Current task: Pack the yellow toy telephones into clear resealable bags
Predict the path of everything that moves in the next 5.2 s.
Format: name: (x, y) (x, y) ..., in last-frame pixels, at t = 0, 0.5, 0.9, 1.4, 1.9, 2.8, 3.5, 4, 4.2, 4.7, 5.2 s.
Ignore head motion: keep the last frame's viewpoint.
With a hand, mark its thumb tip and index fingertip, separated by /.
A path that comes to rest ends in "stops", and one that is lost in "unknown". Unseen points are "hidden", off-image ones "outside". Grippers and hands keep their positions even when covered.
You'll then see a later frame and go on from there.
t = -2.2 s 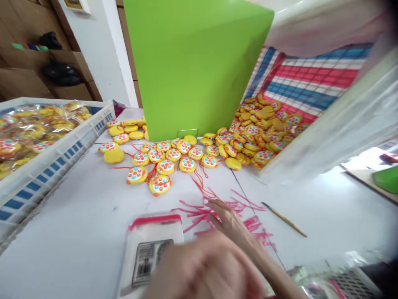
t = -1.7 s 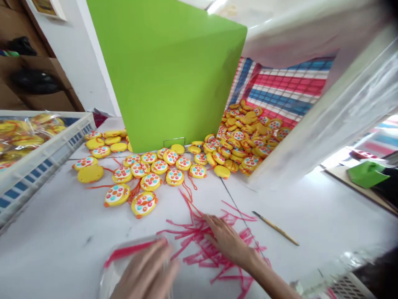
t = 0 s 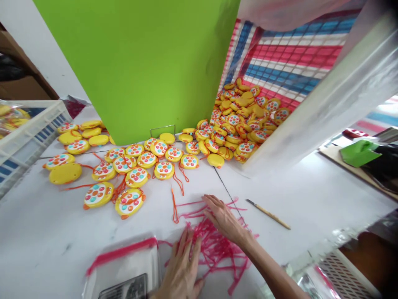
bunch of pink plastic strips: (215, 241) (215, 242) (229, 253) (226, 248) (223, 246) (224, 250) (229, 259) (209, 251) (213, 251) (201, 254) (242, 267)
left hand: (195, 278)/(198, 239) (220, 266)/(208, 218) (230, 271)/(228, 235) (221, 255)/(228, 243) (216, 243)/(222, 240) (218, 265)/(223, 266) (190, 255)/(197, 244) (201, 244)/(207, 246) (199, 230)/(200, 235) (203, 216)/(200, 218) (213, 211)/(208, 211)
right hand: (206, 211)/(202, 199) (224, 239)/(215, 221) (241, 282)/(229, 236) (229, 256)/(222, 231) (227, 249)/(224, 252) (219, 217)/(228, 233) (216, 236)/(212, 235) (200, 243)/(193, 236) (204, 235)/(203, 244) (190, 244)/(188, 249) (231, 253)/(228, 255)

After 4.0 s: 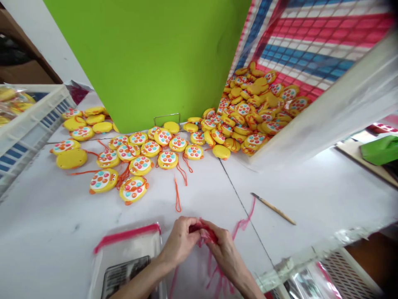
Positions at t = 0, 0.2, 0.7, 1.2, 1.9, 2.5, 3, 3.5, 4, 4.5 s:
bunch of pink plastic strips: (210, 241) (215, 241) (202, 244) (243, 258) (275, 270) (278, 268) (276, 266) (273, 263) (229, 235) (187, 234)
left hand: (203, 233)/(208, 236) (201, 220)/(202, 225) (206, 207)/(203, 209) (216, 202)/(211, 202) (235, 227)/(241, 233) (238, 217)/(240, 221) (218, 234)/(226, 241) (245, 222)/(251, 226) (221, 227)/(226, 222) (182, 221)/(192, 218)
right hand: (202, 232)/(195, 225) (206, 225)/(205, 233) (191, 233)/(189, 237) (232, 244)/(229, 245) (268, 247)/(264, 254) (270, 242)/(274, 260) unknown

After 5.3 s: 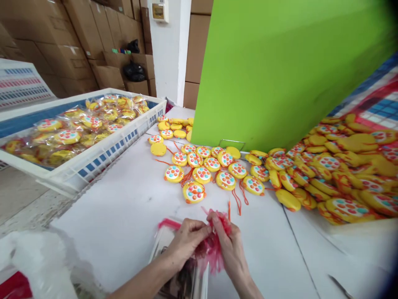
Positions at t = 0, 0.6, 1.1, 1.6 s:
bunch of pink plastic strips: (213, 243) (199, 234) (201, 234) (198, 227)
left hand: (212, 227)/(210, 243) (174, 200)/(179, 193) (179, 203)/(183, 209) (184, 202)/(191, 211)
right hand: (213, 216)/(211, 229) (196, 195)/(200, 211) (192, 207)/(195, 216) (189, 210)/(187, 214)

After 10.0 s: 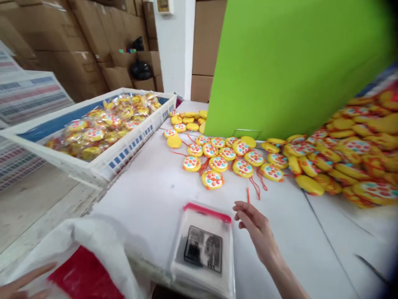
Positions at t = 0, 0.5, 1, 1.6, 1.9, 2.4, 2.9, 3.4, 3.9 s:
yellow toy telephone: (213, 179) (209, 178) (235, 205) (248, 211) (255, 209) (257, 209) (271, 212) (248, 205) (235, 193)
clear resealable bag: (204, 248) (204, 248) (204, 248) (204, 248) (204, 248) (204, 248) (204, 248) (224, 255) (226, 251)
single pink plastic strip: hidden hidden hidden (217, 210) (217, 210) (116, 227) outside hidden hidden
right hand: (237, 210)/(234, 204) (216, 189)/(207, 173) (241, 213)/(237, 196) (255, 217)/(251, 206) (262, 212)/(258, 205) (261, 211)/(259, 210) (276, 214)/(271, 208) (258, 208)/(248, 200) (246, 195)/(239, 193)

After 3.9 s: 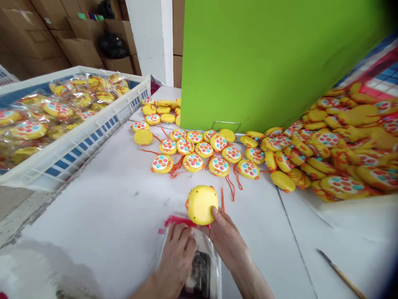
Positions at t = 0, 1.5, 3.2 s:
yellow toy telephone: (202, 204) (193, 283) (195, 281)
clear resealable bag: (194, 264) (192, 272) (191, 275)
pink adhesive backing strip: hidden (194, 226) (259, 255)
left hand: (192, 243)/(196, 242) (179, 229)/(180, 238) (174, 241)/(176, 247)
right hand: (213, 208)/(206, 204) (199, 261)/(186, 258) (293, 259)/(288, 248)

